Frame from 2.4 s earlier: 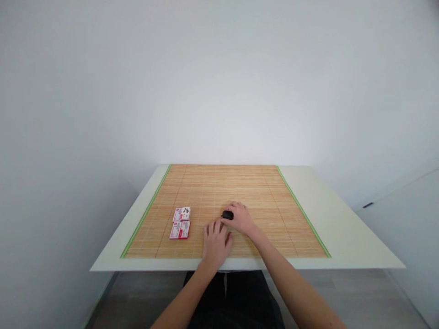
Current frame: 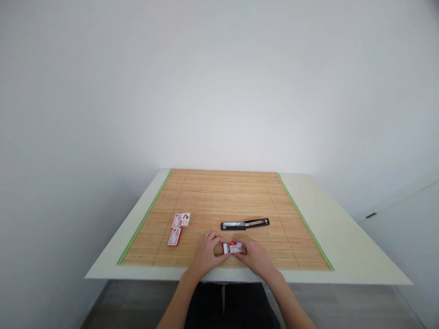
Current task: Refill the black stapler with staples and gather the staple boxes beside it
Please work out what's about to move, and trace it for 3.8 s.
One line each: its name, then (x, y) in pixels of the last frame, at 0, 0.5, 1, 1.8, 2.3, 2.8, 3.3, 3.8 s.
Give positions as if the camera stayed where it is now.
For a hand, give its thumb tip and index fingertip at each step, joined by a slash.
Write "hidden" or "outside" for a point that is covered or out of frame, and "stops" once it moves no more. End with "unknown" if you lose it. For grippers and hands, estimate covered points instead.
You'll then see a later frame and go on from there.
black stapler: (245, 224) (245, 224) (245, 224) (245, 224) (245, 224) (248, 233) stops
silver strip of staples: hidden hidden (231, 248) hidden hidden (233, 235) stops
left hand: (228, 255)/(227, 245) (227, 254)/(227, 244) (227, 254)/(227, 244) (229, 256)/(229, 242) (226, 238)/(224, 230) (232, 238)/(231, 231) stops
right hand: (238, 255)/(235, 243) (234, 247)/(231, 246) (238, 244)/(238, 244) (251, 255)/(248, 246) (241, 248)/(238, 239) (239, 238)/(236, 236) (238, 236)/(236, 234) (238, 236)/(236, 242)

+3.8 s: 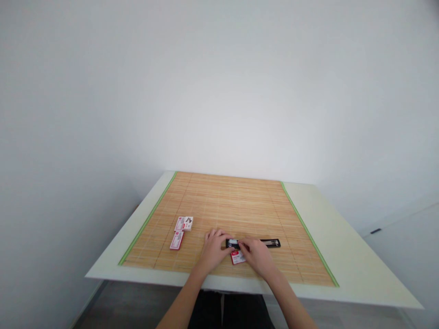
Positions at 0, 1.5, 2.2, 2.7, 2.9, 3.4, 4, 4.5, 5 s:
black stapler: (252, 243) (239, 242) (254, 239) (251, 243) (246, 243) stops
red and white staple box: (239, 258) (239, 258) (239, 259) (228, 249) (237, 249) (238, 250) (238, 250) (238, 250) hidden
red and white staple box: (180, 224) (180, 224) (180, 224) (180, 224) (180, 224) (180, 224) (181, 222) (233, 242) (238, 248)
left hand: (236, 247)/(235, 239) (235, 248)/(233, 240) (241, 265)/(247, 251) (231, 262)/(231, 241) (241, 263)/(241, 241) (239, 264)/(235, 229) (186, 227)/(182, 215) (237, 251)/(239, 234) (241, 262)/(242, 244)
right hand: (241, 244)/(239, 250) (244, 245)/(241, 240) (256, 248)/(256, 245) (253, 261)/(252, 248) (252, 262)/(249, 247) (251, 262)/(249, 246) (251, 261)/(250, 246) (251, 261)/(249, 246) (251, 260)/(249, 251)

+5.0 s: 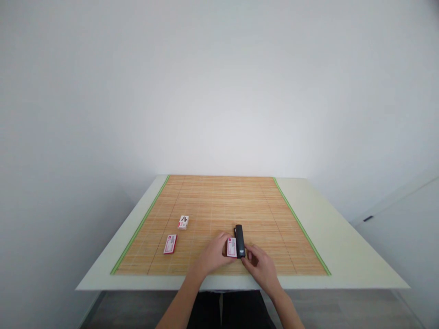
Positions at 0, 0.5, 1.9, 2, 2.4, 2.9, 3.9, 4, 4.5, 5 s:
black stapler: (239, 241) (239, 241) (239, 241) (239, 241) (239, 241) (239, 241) (240, 241) (240, 240) (255, 238) (279, 231)
red and white staple box: (170, 244) (170, 244) (233, 246) (232, 246) (232, 246) (232, 246) (233, 247) (233, 246) (249, 243) (274, 235)
small white staple box with picture: (183, 222) (183, 222) (183, 222) (183, 222) (188, 221) (228, 229) (230, 230) (230, 230) (245, 227) (268, 222)
left hand: (235, 260)/(236, 243) (221, 259)/(218, 230) (240, 262)/(237, 237) (230, 245)/(226, 229) (189, 217)/(187, 219) (229, 224)/(227, 230) (231, 239)/(228, 231) (231, 239)/(228, 231) (249, 238)/(243, 227) (277, 238)/(266, 222)
right hand: (245, 258)/(243, 248) (246, 259)/(244, 244) (245, 259)/(242, 247) (245, 259)/(243, 246) (243, 261)/(242, 246) (240, 262)/(241, 244) (237, 260)/(242, 239) (237, 260)/(242, 239) (255, 256)/(257, 237) (281, 248)/(281, 233)

